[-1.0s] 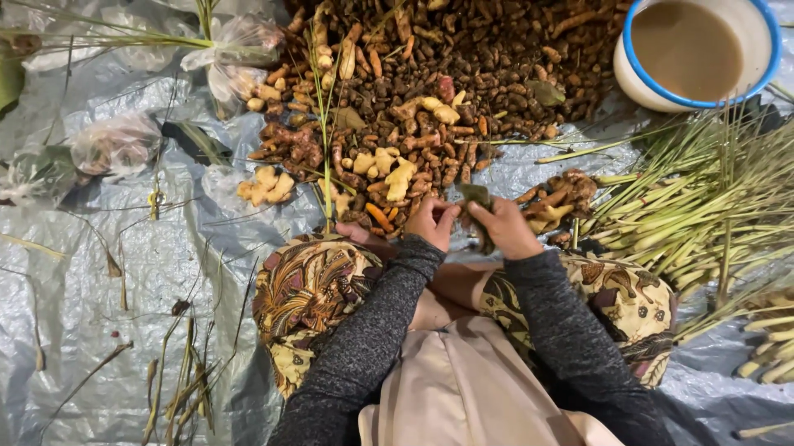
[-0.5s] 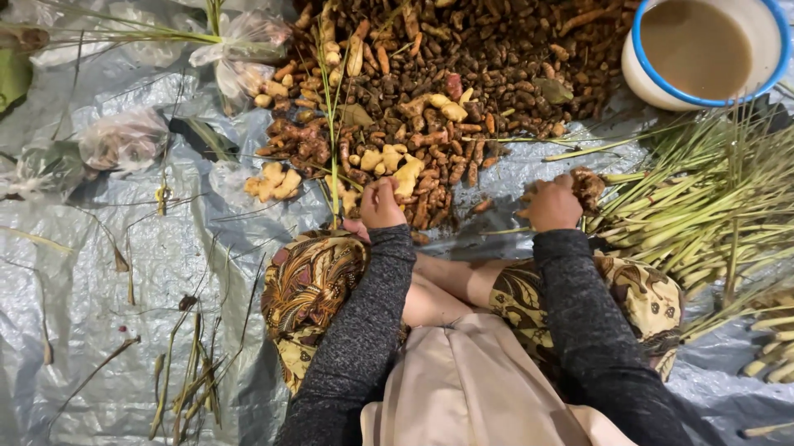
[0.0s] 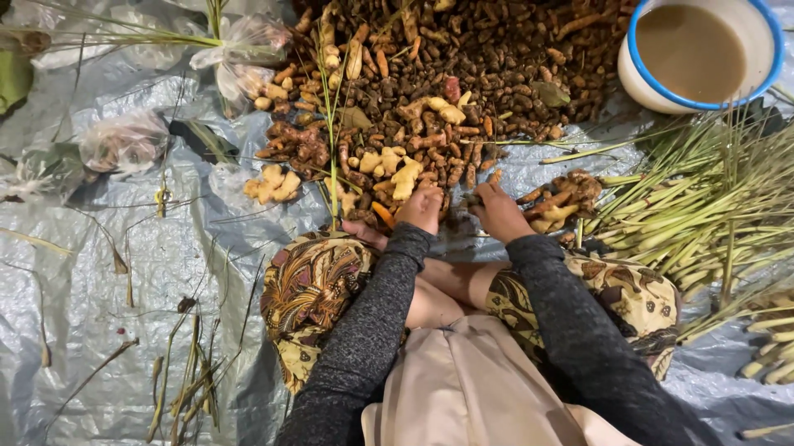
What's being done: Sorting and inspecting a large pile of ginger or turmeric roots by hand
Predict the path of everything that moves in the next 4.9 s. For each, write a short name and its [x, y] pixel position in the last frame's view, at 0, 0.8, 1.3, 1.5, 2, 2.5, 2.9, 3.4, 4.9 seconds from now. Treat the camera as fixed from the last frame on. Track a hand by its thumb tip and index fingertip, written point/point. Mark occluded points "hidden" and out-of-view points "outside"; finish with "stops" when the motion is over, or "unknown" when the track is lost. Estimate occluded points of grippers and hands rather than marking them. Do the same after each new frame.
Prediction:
dark green scrub cloth: [473, 208] [486, 193] [465, 209] [459, 199] [481, 201] [519, 195] [501, 197] [466, 200] [455, 206]
small orange-brown turmeric root: [475, 198] [459, 198] [447, 200] [449, 205] [461, 209] [482, 202] [500, 196] [524, 188] [524, 188]
short orange turmeric root: hidden hidden [488, 175] [488, 175] [488, 175] [488, 175] [486, 172] [453, 196] [449, 200]
left hand: [442, 197]/[438, 194] [466, 208]/[460, 200] [450, 203]/[447, 193] [457, 202]/[454, 200] [460, 204]/[454, 203] [426, 195]/[424, 188] [432, 196]/[430, 189] [458, 201]/[456, 198] [448, 190]/[442, 197]
right hand: [478, 212]/[474, 194] [478, 189]/[471, 194] [461, 196]/[458, 205] [460, 202]/[465, 207] [472, 197]/[480, 203] [521, 204]/[530, 195] [488, 196]/[485, 183] [456, 201]/[461, 197] [446, 215]/[453, 224]

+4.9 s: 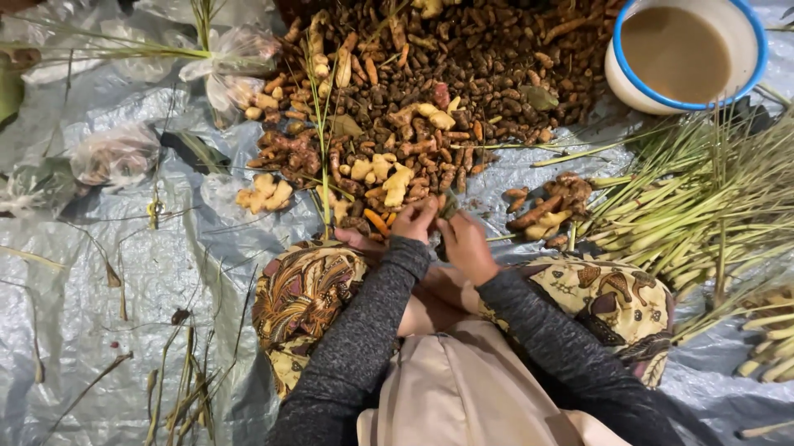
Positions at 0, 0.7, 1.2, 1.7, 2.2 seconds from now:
dark green scrub cloth: [447, 211] [454, 194] [446, 203] [445, 202] [514, 191]
left hand: [438, 196]/[434, 202] [448, 206]/[444, 211] [441, 211]/[439, 204] [439, 215]/[440, 186] [404, 192]/[397, 180]
right hand: [437, 221]/[445, 229] [457, 201]/[457, 211] [444, 212]/[450, 222] [443, 209]/[446, 221] [512, 196]/[519, 182]

